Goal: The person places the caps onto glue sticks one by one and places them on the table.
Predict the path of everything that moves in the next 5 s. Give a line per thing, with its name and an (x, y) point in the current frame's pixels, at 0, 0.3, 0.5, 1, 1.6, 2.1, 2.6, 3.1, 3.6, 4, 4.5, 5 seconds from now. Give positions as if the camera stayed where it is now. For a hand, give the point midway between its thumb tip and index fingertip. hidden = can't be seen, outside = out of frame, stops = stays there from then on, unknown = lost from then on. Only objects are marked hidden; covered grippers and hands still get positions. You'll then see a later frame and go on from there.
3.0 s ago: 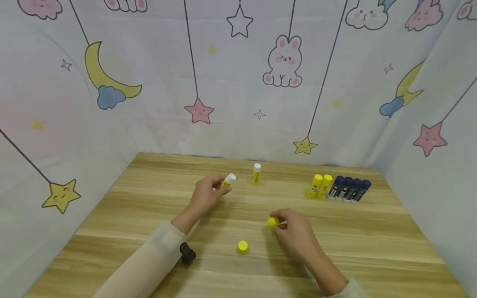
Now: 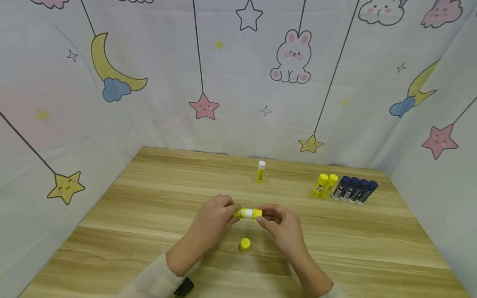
yellow glue stick: (241, 214) (242, 214) (242, 215) (246, 218) (248, 218) (250, 218) (251, 217) (251, 217) (254, 217) (260, 211) (283, 201) (301, 190)
yellow glue stick cap: (257, 214) (257, 214) (257, 215) (257, 218) (259, 218) (260, 218) (260, 217) (261, 217) (264, 216) (279, 208) (298, 195) (306, 183)
left hand: (236, 213) (237, 213) (239, 214) (241, 216) (242, 217) (243, 216) (243, 215) (244, 215) (248, 218) (241, 212) (230, 202) (225, 191)
right hand: (253, 212) (252, 213) (252, 214) (254, 216) (254, 218) (256, 218) (256, 217) (256, 215) (259, 214) (272, 206) (291, 193) (299, 182)

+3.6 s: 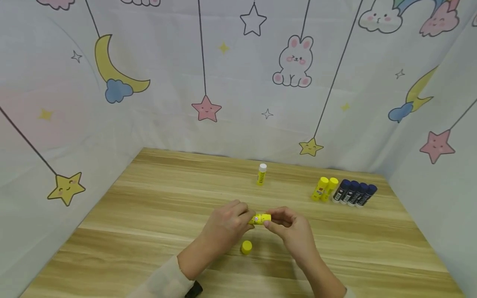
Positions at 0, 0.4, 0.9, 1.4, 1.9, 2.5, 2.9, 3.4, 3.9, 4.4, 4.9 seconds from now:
yellow glue stick: (256, 219) (262, 213) (285, 203) (302, 193) (308, 190) (310, 190) stops
yellow glue stick cap: (266, 219) (281, 210) (300, 198) (307, 186) (311, 182) (312, 181) stops
left hand: (250, 220) (243, 214) (232, 203) (227, 193) (227, 191) (227, 192) (227, 193) (229, 195) (236, 202) (243, 220) (250, 241)
right hand: (261, 216) (274, 208) (293, 195) (300, 184) (305, 180) (306, 178) (295, 185) (283, 199) (273, 187) (265, 178) (260, 175)

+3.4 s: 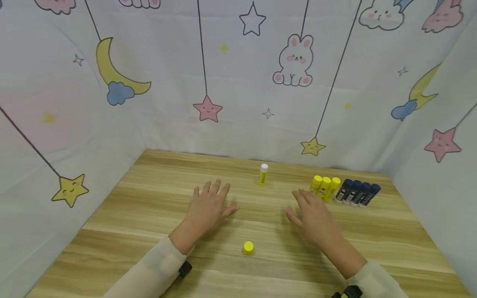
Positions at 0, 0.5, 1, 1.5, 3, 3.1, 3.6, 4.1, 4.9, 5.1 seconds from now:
yellow glue stick: (263, 175) (263, 175) (263, 175) (263, 175) (263, 176) (264, 175) (266, 178) (271, 188) (282, 210) (284, 213)
yellow glue stick cap: (248, 248) (248, 248) (248, 248) (248, 248) (248, 248) (248, 247) (247, 242) (238, 224) (224, 210) (223, 208)
left hand: (230, 195) (237, 202) (244, 220) (251, 241) (247, 251) (246, 251) (246, 243) (238, 223) (223, 209) (221, 207)
right hand: (284, 199) (274, 187) (266, 178) (262, 175) (256, 176) (256, 175) (259, 177) (264, 187) (273, 210) (276, 213)

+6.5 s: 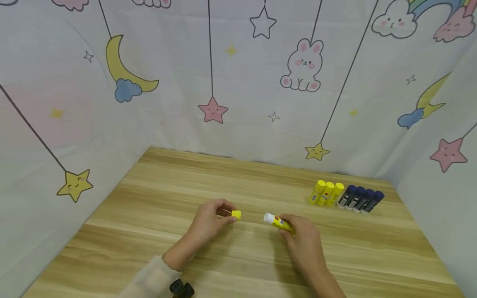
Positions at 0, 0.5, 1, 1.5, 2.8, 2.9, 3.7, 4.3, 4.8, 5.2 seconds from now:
yellow glue stick: (279, 223) (268, 222) (262, 224) (262, 226) stops
yellow glue stick cap: (236, 214) (243, 217) (244, 220) (246, 222) (251, 225) (251, 224) (252, 223) (254, 222) (257, 221) (258, 220)
left hand: (232, 214) (239, 216) (240, 219) (242, 221) (248, 224) (248, 224) (250, 223) (251, 221) (257, 222) (259, 219)
right hand: (274, 223) (265, 222) (259, 224) (259, 225) (260, 227) (260, 226) (262, 225) (262, 225) (254, 223) (254, 220)

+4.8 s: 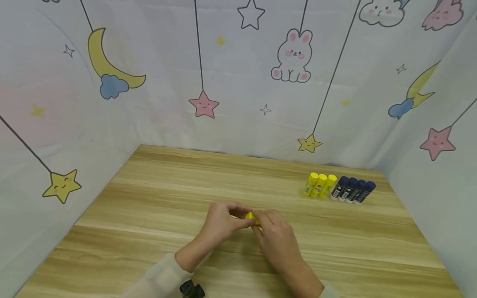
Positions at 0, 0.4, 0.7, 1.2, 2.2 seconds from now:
yellow glue stick: (256, 221) (258, 222) (263, 216) (282, 205) (298, 186)
yellow glue stick cap: (250, 216) (251, 215) (260, 211) (290, 196) (299, 177)
left hand: (250, 216) (251, 214) (249, 207) (226, 193) (213, 184)
right hand: (247, 218) (247, 215) (253, 210) (280, 195) (294, 173)

